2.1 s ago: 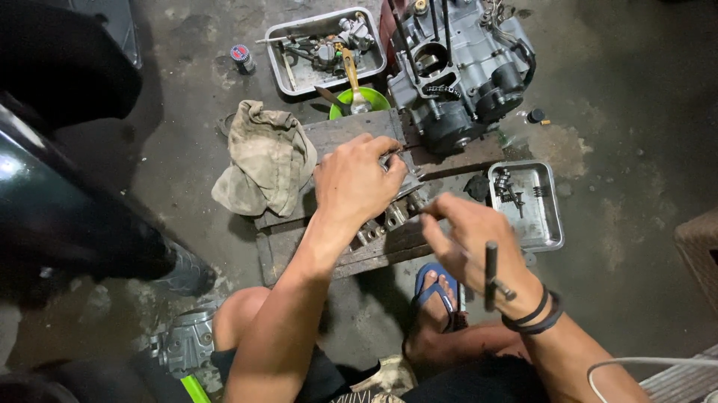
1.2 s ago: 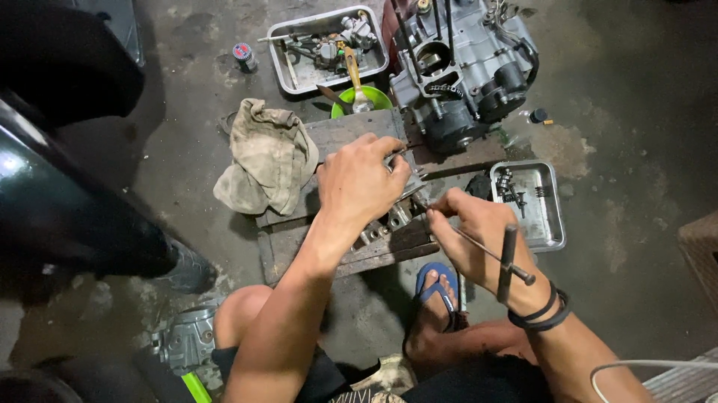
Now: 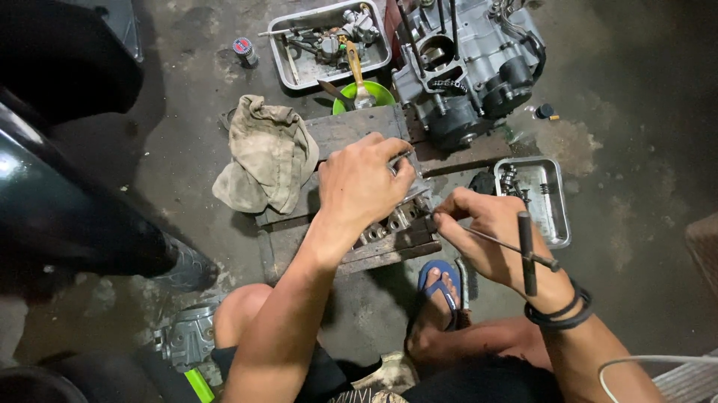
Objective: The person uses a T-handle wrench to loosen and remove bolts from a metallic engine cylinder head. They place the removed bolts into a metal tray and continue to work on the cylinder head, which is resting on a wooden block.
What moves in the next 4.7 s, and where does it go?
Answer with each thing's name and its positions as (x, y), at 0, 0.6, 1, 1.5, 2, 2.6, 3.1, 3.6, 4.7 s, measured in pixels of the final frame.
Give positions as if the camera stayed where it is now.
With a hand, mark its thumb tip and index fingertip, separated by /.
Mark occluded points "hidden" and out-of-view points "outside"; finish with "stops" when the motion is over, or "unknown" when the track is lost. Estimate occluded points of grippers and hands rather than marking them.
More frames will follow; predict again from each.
T-handle wrench: (499, 242) (501, 229) (501, 227) (498, 232) (496, 235) (501, 227) (500, 227) (519, 231) (498, 214)
metal engine cylinder head: (389, 203) (389, 204) (388, 204) (388, 203) (387, 205) (388, 204) (388, 204) (385, 203) (362, 188)
left hand: (401, 165)/(406, 152) (402, 166)/(407, 153) (401, 165)/(407, 152) (401, 164)/(408, 152) (400, 164)/(408, 151) (403, 168)/(408, 154) (405, 168)/(410, 154) (396, 162)/(401, 150) (387, 199)/(352, 130)
right hand: (440, 216)/(444, 225) (442, 212)/(446, 221) (442, 209)/(446, 218) (437, 215)/(442, 219) (433, 211)/(442, 217) (438, 209)/(444, 225) (440, 210)/(443, 223) (444, 203)/(445, 210) (457, 178)/(451, 169)

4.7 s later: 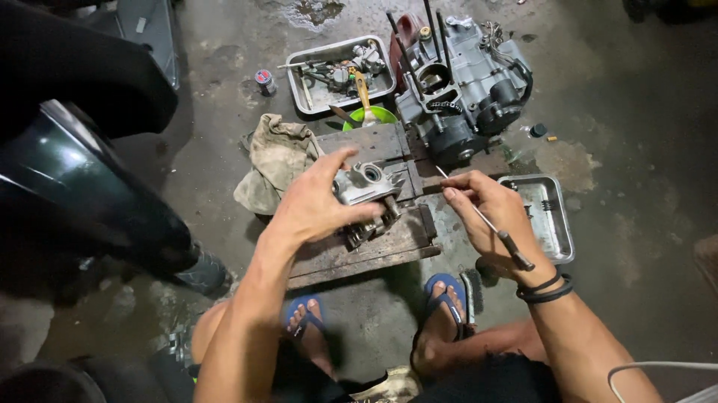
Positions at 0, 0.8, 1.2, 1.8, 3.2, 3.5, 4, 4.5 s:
T-handle wrench: (487, 222) (526, 216) (541, 220) (528, 218) (517, 258) (500, 240) (500, 234) (488, 224)
metal engine cylinder head: (365, 199) (384, 231) (366, 226) (336, 204) (330, 238) (335, 235) (333, 238) (327, 238)
left hand: (386, 207)/(356, 150) (385, 263)/(414, 271) (367, 256)/(395, 262) (355, 235)/(318, 188) (336, 191)/(306, 190) (344, 188)/(312, 184) (338, 188)/(309, 184) (335, 200)/(303, 186)
right hand: (449, 190)/(444, 183) (489, 177)/(480, 168) (504, 179)/(495, 169) (489, 181)/(494, 164) (470, 203)/(449, 193) (454, 210)/(434, 221) (461, 214)/(440, 226) (471, 209)/(454, 242)

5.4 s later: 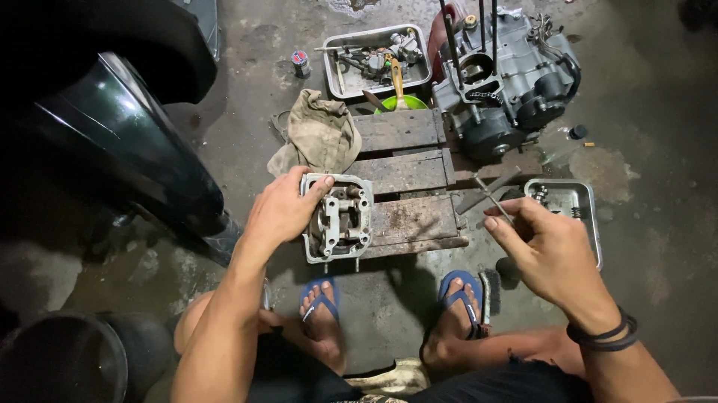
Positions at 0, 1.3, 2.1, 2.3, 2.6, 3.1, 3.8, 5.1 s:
T-handle wrench: (497, 204) (399, 218) (443, 210) (457, 205) (455, 219) (450, 219) (465, 206) (484, 233)
metal engine cylinder head: (338, 217) (342, 219) (342, 223) (343, 225) (346, 226) (348, 227) (361, 217) (394, 252)
left hand: (326, 180)/(307, 174) (332, 180)/(314, 179) (328, 177)/(319, 175) (329, 179)/(324, 177) (334, 181)/(327, 179) (338, 179)/(329, 179) (384, 184)/(358, 160) (377, 294)/(410, 238)
right hand: (493, 225)/(498, 215) (413, 227)/(395, 213) (458, 218)/(456, 213) (470, 215)/(465, 210) (470, 224)/(471, 230) (468, 227)/(467, 231) (467, 213)/(466, 209) (492, 222)/(479, 228)

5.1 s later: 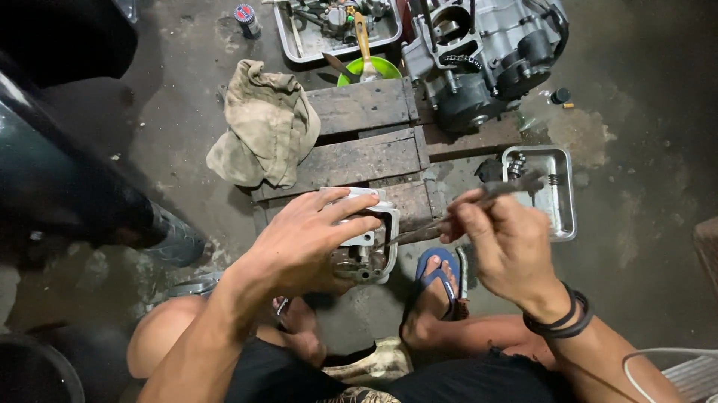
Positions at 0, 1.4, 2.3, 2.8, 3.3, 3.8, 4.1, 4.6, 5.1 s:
T-handle wrench: (454, 216) (452, 218) (430, 250) (422, 261) (431, 237) (433, 229) (434, 223) (436, 202) (438, 202)
metal engine cylinder head: (359, 237) (361, 231) (362, 232) (362, 224) (363, 223) (364, 222) (364, 221) (364, 217) (366, 215)
left hand: (343, 284)/(375, 222) (356, 276)/(379, 213) (357, 275)/(378, 216) (357, 265)/(378, 206) (359, 259)/(380, 203) (359, 260)/(381, 199) (360, 257)/(380, 190) (370, 250)/(372, 183) (380, 246)/(371, 186)
right hand: (463, 204)/(450, 210) (438, 211)/(436, 220) (423, 248)/(417, 243) (398, 261)/(397, 251) (414, 246)/(407, 236) (409, 241)/(403, 235) (406, 239)/(401, 230) (408, 227)/(410, 225) (407, 225)/(404, 224)

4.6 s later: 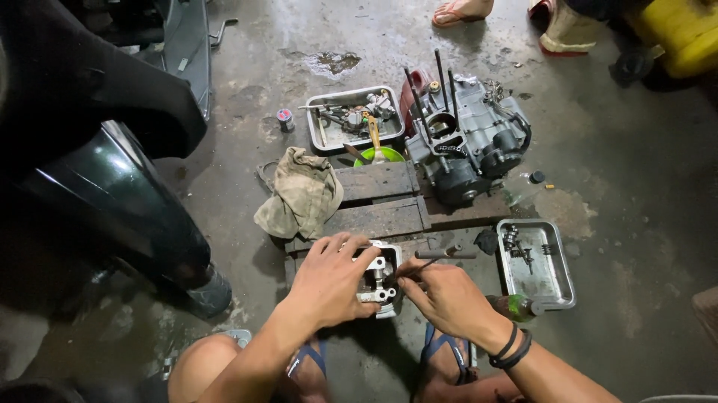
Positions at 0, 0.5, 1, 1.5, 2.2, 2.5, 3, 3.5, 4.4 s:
T-handle wrench: (427, 263) (429, 263) (437, 287) (428, 292) (449, 281) (436, 290) (434, 288) (435, 293) (443, 292)
metal engine cylinder head: (368, 278) (369, 277) (361, 244) (361, 245) (357, 251) (356, 247) (360, 240) stops
left hand: (373, 308)/(375, 248) (382, 305)/(374, 252) (353, 274)/(374, 234) (350, 271)/(372, 242) (348, 275)/(368, 245) (345, 286)/(368, 244) (356, 276)/(374, 229) stops
right hand: (405, 284)/(407, 284) (404, 282)/(402, 283) (404, 280)/(400, 273) (399, 291)/(397, 287) (409, 284)/(405, 275) (398, 274)/(398, 273) (398, 264)/(400, 270) (395, 270)/(406, 281) (403, 273)/(404, 273)

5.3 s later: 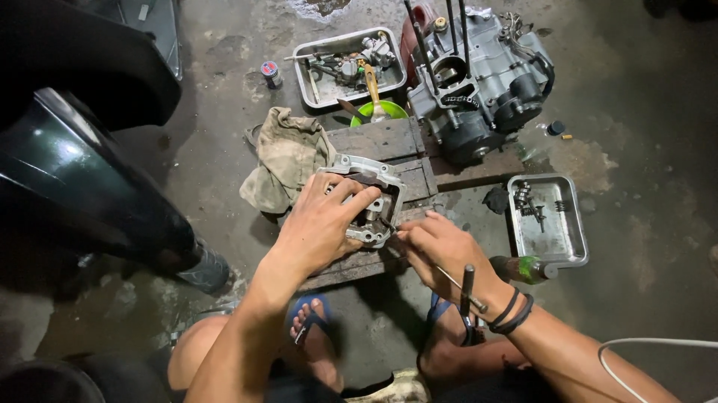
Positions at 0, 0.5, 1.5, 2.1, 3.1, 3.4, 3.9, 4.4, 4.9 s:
T-handle wrench: (445, 274) (444, 275) (441, 244) (423, 225) (427, 179) (426, 152) (473, 176) (506, 203) (546, 222)
metal engine cylinder head: (362, 203) (360, 203) (359, 208) (357, 204) (355, 194) (353, 180) (356, 180) (363, 184) (351, 189)
left hand: (356, 245)/(376, 192) (355, 248)/(377, 194) (351, 250)/(373, 201) (352, 251)/(375, 200) (351, 241)/(375, 190) (350, 223)/(368, 176) (375, 210)/(366, 174) (385, 184)/(371, 152) (449, 231)/(446, 221)
right hand: (403, 247)/(407, 247) (403, 243)/(405, 242) (397, 229)/(410, 241) (391, 220)/(402, 231) (394, 200)/(405, 210) (394, 189)/(408, 194) (426, 168)/(432, 175) (457, 194)/(458, 200) (486, 217)/(476, 220)

